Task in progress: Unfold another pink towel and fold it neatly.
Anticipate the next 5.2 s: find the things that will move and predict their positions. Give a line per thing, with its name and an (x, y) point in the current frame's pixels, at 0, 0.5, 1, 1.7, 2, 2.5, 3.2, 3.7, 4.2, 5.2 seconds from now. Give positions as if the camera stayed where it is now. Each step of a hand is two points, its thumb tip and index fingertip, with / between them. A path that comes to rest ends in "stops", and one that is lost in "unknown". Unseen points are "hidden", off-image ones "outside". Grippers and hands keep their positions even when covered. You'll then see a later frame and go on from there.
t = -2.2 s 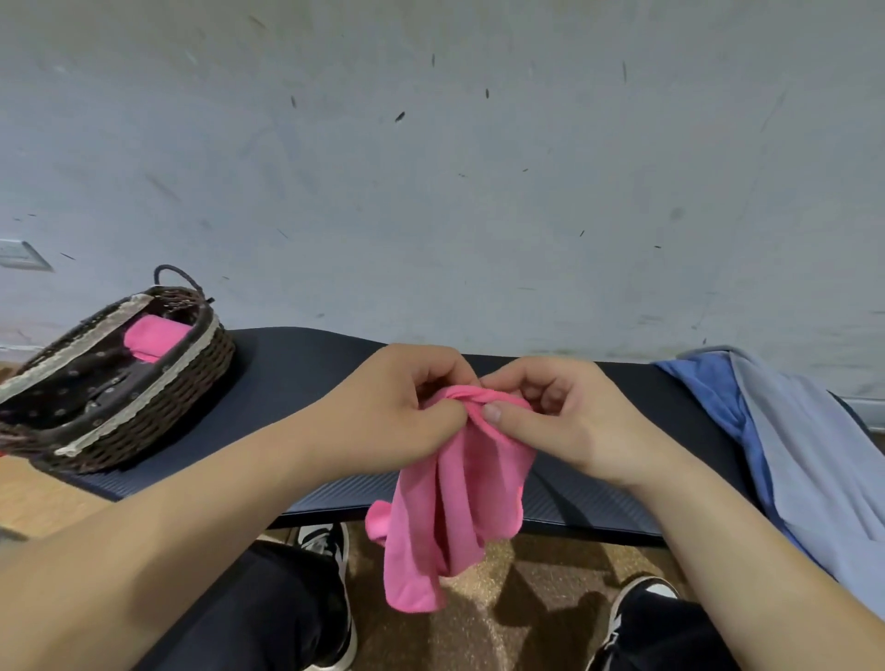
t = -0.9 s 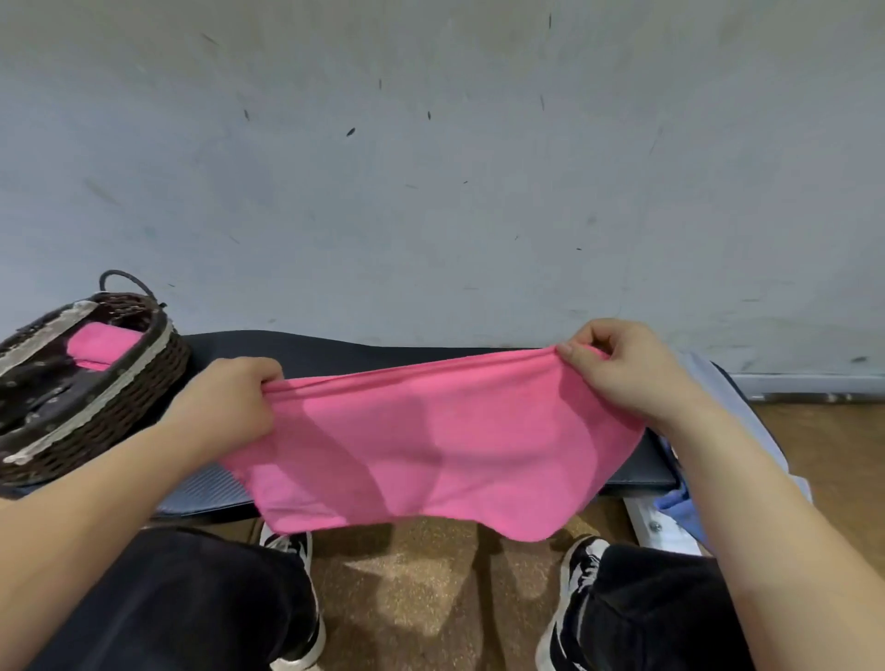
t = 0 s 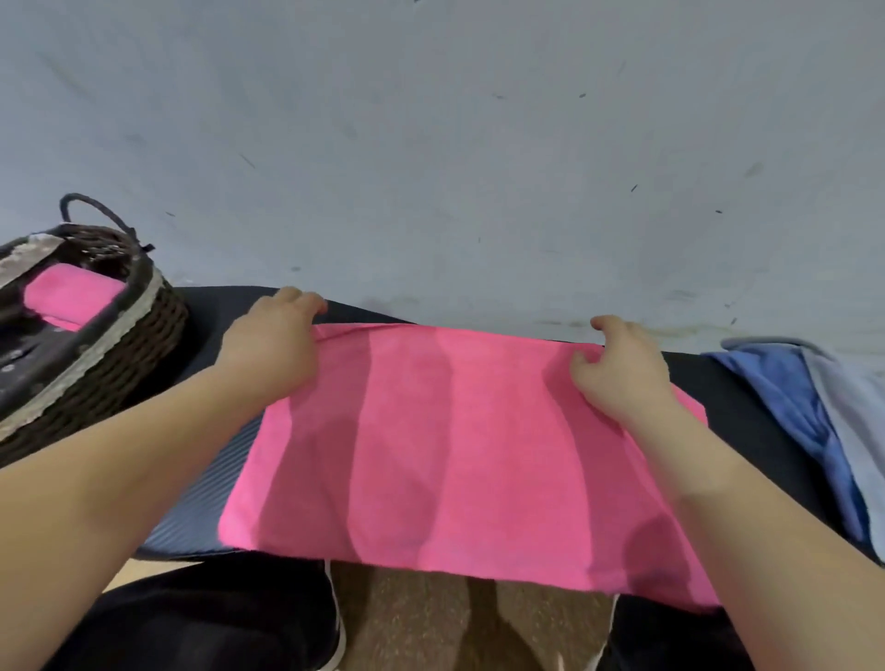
pink towel: (467, 454) (455, 460) (459, 453) (423, 446) (437, 447) (493, 470) (569, 463) (494, 412) (540, 463) (684, 525)
left hand: (299, 339)/(320, 313) (335, 388)/(317, 388) (342, 366)/(318, 325) (337, 443)/(324, 365) (432, 450)/(424, 369) (631, 391)/(640, 364) (679, 330)/(679, 319) (672, 445)/(649, 375) (700, 365)/(653, 379) (807, 354)/(818, 345)
right hand: (582, 362)/(594, 332) (454, 431)/(467, 378) (417, 417)/(444, 356) (395, 436)/(420, 359) (556, 389)/(569, 371) (623, 435)/(644, 460) (683, 450)/(719, 467) (700, 477)/(737, 489) (709, 484)/(734, 464) outside

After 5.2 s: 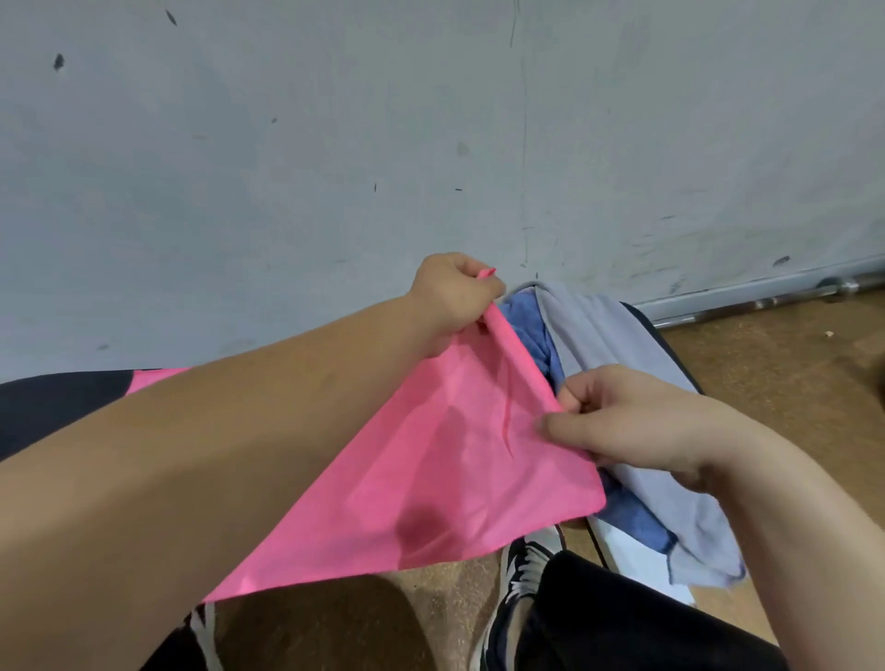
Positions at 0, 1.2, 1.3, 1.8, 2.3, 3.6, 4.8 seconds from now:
pink towel: (394, 477) (246, 485) (208, 490) (241, 480) (247, 482) (188, 502) (206, 495)
left hand: (490, 295)/(495, 284) (106, 389)/(107, 380) (95, 411)/(102, 400) (159, 487)/(134, 471) (155, 541)/(116, 547) (47, 577)/(12, 597) (84, 572)/(38, 576)
right hand: (534, 428)/(570, 431) (72, 485)/(85, 489) (128, 460)/(147, 444) (249, 500)/(291, 418) (200, 375)/(215, 365) (143, 353)/(160, 353) (148, 357)/(161, 331)

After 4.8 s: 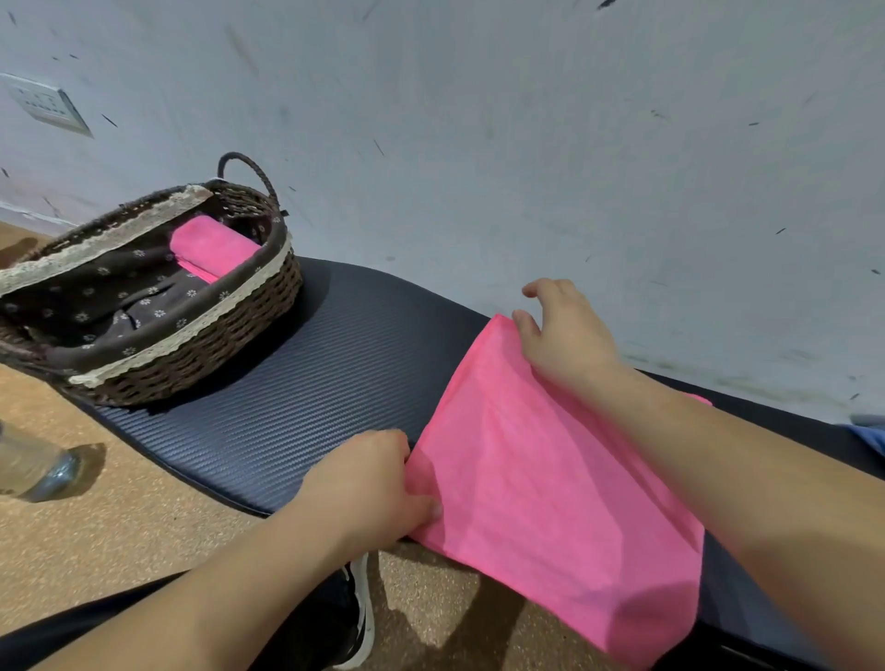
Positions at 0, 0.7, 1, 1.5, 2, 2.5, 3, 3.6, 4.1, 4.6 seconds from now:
pink towel: (553, 484) (570, 490) (581, 481) (601, 470) (622, 456) (621, 440) (630, 493) (594, 470) (591, 467) (618, 466)
left hand: (441, 497)/(403, 476) (443, 380)/(444, 343) (579, 555)/(548, 445) (589, 513)/(586, 427) (554, 546)/(570, 501) (495, 473)/(521, 480) (520, 424)/(504, 438) (506, 398)/(496, 385) (517, 408)/(487, 408) (577, 357)/(565, 364)
right hand: (520, 312)/(529, 289) (621, 496)/(705, 454) (606, 521)/(612, 442) (616, 512)/(647, 440) (642, 604)/(628, 510) (751, 554)/(760, 576) (766, 490)/(768, 524) (704, 431)/(712, 436) (623, 523)/(634, 426) (685, 451)/(681, 416)

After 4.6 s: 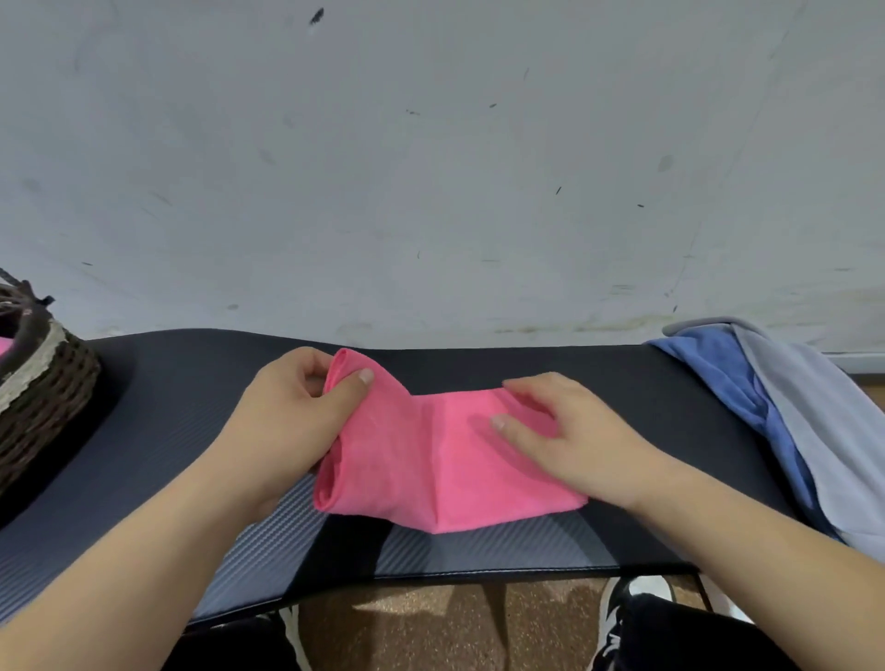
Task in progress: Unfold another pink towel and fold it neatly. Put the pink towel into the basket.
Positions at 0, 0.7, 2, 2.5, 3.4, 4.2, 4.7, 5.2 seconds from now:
pink towel: (440, 454) (518, 461) (493, 449) (489, 441) (500, 463) (446, 413) (249, 416) outside
left hand: (366, 366)/(362, 375) (515, 407)/(511, 384) (474, 442)/(452, 392) (511, 437)/(492, 395) (512, 482)/(476, 449) (423, 417)/(412, 421) (199, 461)/(210, 429) outside
right hand: (495, 418)/(498, 384) (533, 402)/(548, 421) (502, 499)/(505, 383) (485, 512)/(497, 387) (508, 425)/(505, 406) (477, 387)/(467, 396) (309, 386)/(316, 424) outside

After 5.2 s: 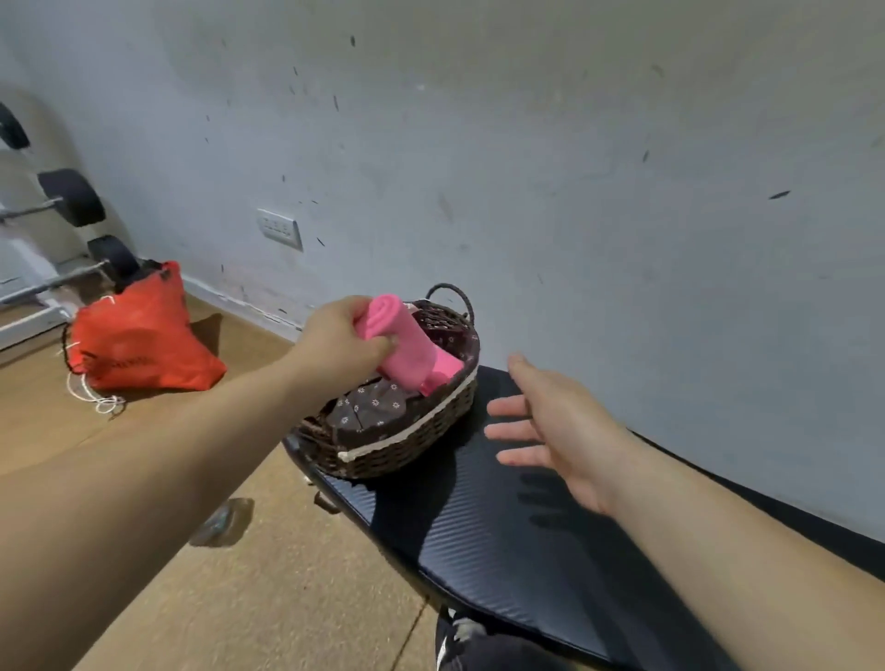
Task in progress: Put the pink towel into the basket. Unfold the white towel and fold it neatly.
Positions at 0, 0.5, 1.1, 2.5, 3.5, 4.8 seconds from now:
pink towel: (404, 343) (416, 347) (406, 372) hidden hidden (450, 396)
left hand: (391, 338)/(393, 314) (399, 333)/(392, 343) (429, 384)/(401, 372) outside outside (871, 669)/(832, 608)
right hand: (515, 355)/(503, 375) (473, 354)/(466, 364) (485, 360)/(475, 368) outside outside outside

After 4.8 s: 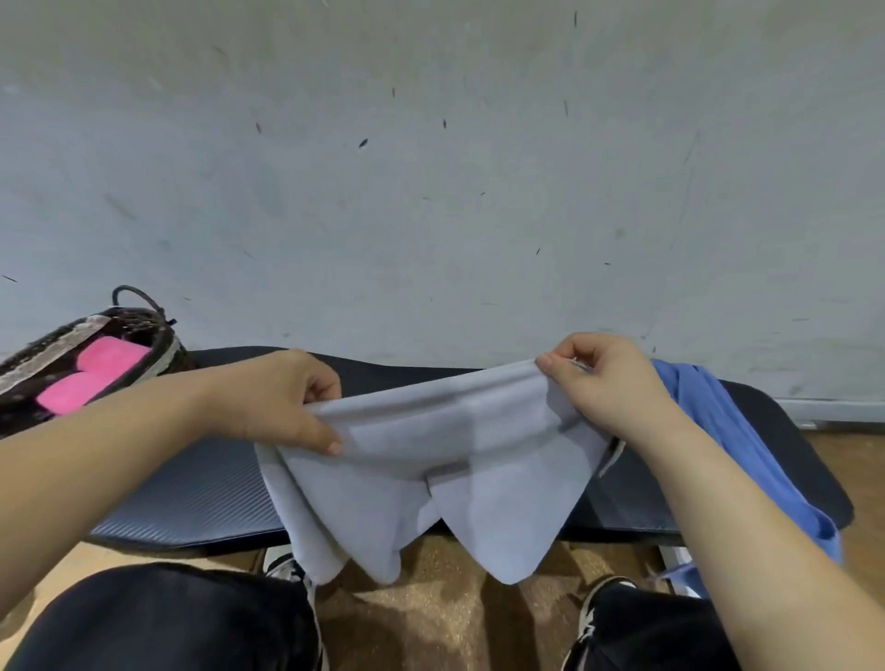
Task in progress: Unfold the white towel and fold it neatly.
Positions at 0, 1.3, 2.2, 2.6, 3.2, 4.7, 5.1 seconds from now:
white towel: (436, 463) (404, 460) (353, 451) (378, 428) (415, 449) (437, 429) (454, 433)
left hand: (341, 448)/(315, 423) (346, 456)/(325, 409) (425, 434)/(428, 388) (533, 407)/(530, 413) (515, 324)/(516, 340) (594, 435)/(591, 388) (617, 425)/(604, 380)
right hand: (541, 356)/(554, 378) (385, 457)/(413, 408) (550, 410)/(573, 419) (552, 391)/(557, 402) (514, 417)/(526, 437) (591, 447)/(621, 447) (609, 458)/(631, 434)

